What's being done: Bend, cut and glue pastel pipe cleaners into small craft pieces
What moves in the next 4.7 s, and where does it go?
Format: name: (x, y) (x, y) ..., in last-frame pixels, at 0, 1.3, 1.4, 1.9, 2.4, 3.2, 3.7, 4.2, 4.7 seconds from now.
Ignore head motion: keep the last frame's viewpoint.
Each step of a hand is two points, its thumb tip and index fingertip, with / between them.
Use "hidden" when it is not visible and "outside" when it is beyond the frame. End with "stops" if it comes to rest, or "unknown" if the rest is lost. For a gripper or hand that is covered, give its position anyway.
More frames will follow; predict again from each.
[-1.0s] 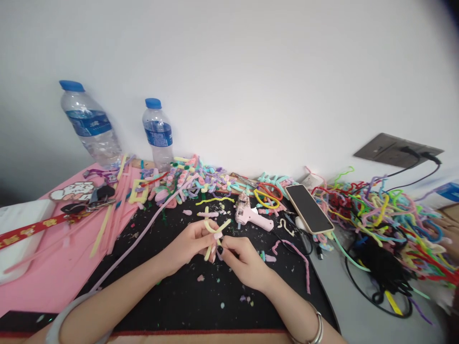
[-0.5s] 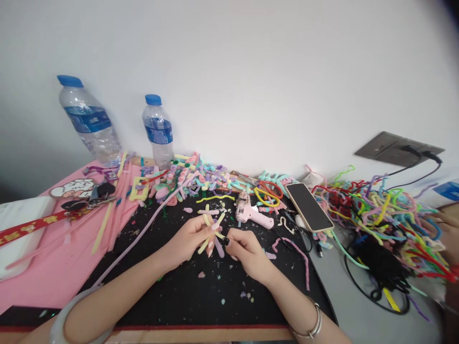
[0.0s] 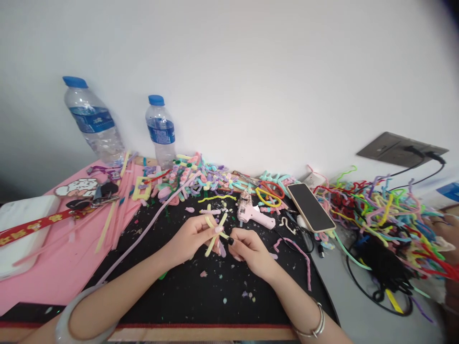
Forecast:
pale yellow pipe cleaner craft piece: (217, 232) (221, 237) (221, 237) (223, 236) (223, 228) (220, 240) (220, 245) (221, 252) (223, 246)
left hand: (225, 227)/(217, 237) (230, 230)/(224, 243) (230, 229)/(224, 243) (229, 234)/(224, 240) (224, 228)/(227, 226) (224, 228)/(223, 232) (224, 230)/(220, 240) (229, 247)/(220, 239) (227, 240)/(225, 234)
right hand: (229, 240)/(238, 253) (234, 228)/(238, 239) (235, 229)/(238, 239) (229, 232)/(232, 233) (234, 228)/(236, 237) (232, 234)/(234, 244) (231, 236)/(232, 245) (230, 238)/(232, 248) (230, 234)/(235, 245)

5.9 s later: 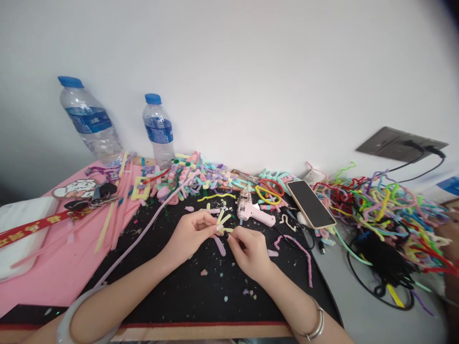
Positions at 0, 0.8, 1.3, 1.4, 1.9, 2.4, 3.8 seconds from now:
pale yellow pipe cleaner craft piece: (222, 225) (225, 230) (225, 229) (225, 228) (223, 226) (223, 228) (209, 206)
left hand: (222, 226)/(218, 226) (223, 232)/(222, 233) (224, 234)/(221, 227) (223, 233)/(221, 223) (222, 230)/(222, 218) (223, 232)/(225, 228) (210, 210)/(204, 224)
right hand: (231, 236)/(236, 250) (236, 230)/(243, 245) (236, 225)/(244, 240) (235, 225)/(241, 239) (234, 227)/(239, 239) (235, 228)/(239, 239) (275, 190)/(276, 185)

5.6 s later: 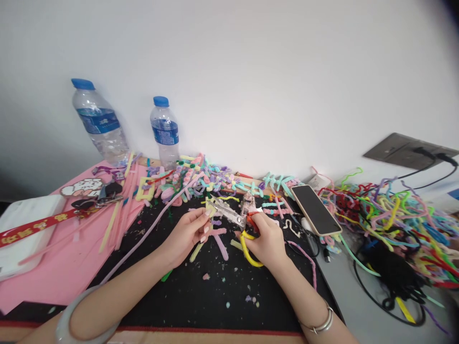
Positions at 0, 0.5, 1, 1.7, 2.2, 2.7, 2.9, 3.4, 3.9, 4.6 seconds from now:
left hand: (212, 211)/(209, 221) (213, 211)/(210, 220) (213, 212)/(211, 221) (211, 210)/(206, 220) (210, 209)/(202, 222) (209, 208)/(203, 224) (209, 211)/(205, 224) (203, 213)/(204, 220) (202, 214)/(200, 225) (205, 218)/(204, 227)
right hand: (242, 228)/(251, 229) (241, 227)/(251, 228) (241, 227)/(251, 229) (243, 226)/(252, 230) (242, 226)/(253, 233) (247, 223)/(256, 229) (246, 227)/(254, 223) (242, 230)/(256, 234) (244, 230)/(255, 227) (237, 237)/(246, 234)

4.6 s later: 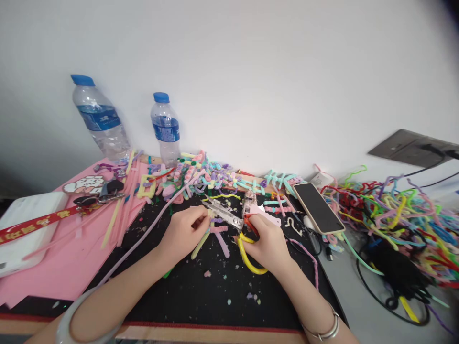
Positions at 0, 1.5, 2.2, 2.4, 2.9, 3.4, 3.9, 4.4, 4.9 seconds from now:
scissors with red and yellow handles: (240, 226) (241, 226) (248, 219) (245, 223) (244, 224) (244, 222) (244, 222) (244, 223) (248, 219)
right hand: (238, 235)/(248, 232) (241, 233)/(251, 234) (246, 228)/(255, 228) (242, 231)/(255, 232) (244, 231)/(257, 233) (244, 232)/(257, 233) (243, 231)/(258, 234) (245, 230)/(260, 235) (247, 228)/(255, 226)

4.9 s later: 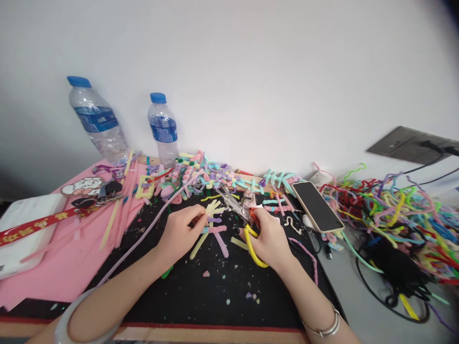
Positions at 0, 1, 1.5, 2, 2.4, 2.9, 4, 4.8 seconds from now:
pale yellow pipe cleaner craft piece: (213, 208) (210, 207) (211, 207) (210, 206) (210, 207) (214, 210) (224, 228) (226, 238)
scissors with red and yellow handles: (247, 218) (243, 223) (243, 223) (243, 223) (243, 222) (271, 198) (270, 193) (270, 193)
left hand: (205, 214)/(202, 226) (204, 212)/(202, 222) (204, 212)/(202, 222) (204, 212)/(202, 222) (204, 213)/(202, 223) (211, 217)/(207, 228) (224, 230)/(219, 242) (224, 251)/(215, 259)
right hand: (245, 227)/(254, 225) (240, 231)/(254, 233) (241, 231)/(256, 234) (242, 230)/(258, 234) (243, 230)/(259, 235) (271, 206)/(275, 203) (230, 230)/(233, 237) (226, 242)/(220, 231)

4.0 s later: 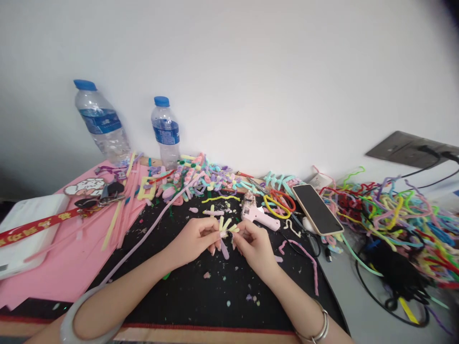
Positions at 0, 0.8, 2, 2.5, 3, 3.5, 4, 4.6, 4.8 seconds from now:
pale yellow pipe cleaner craft piece: (225, 229) (227, 240) (228, 239) (229, 237) (226, 238) (225, 236) (225, 243) (226, 248) (225, 255)
left hand: (225, 232)/(220, 243) (224, 253)/(216, 260) (229, 237)/(226, 234) (228, 234)/(225, 251) (229, 240)/(225, 254) (227, 238)/(224, 246) (223, 240)/(223, 257) (225, 245)/(224, 261) (227, 251)/(223, 265)
right hand: (231, 232)/(234, 239) (226, 244)/(221, 232) (233, 230)/(236, 241) (235, 233)/(236, 242) (233, 235)/(234, 245) (232, 231)/(234, 241) (230, 236)/(232, 244) (229, 240)/(231, 245) (227, 245)/(230, 250)

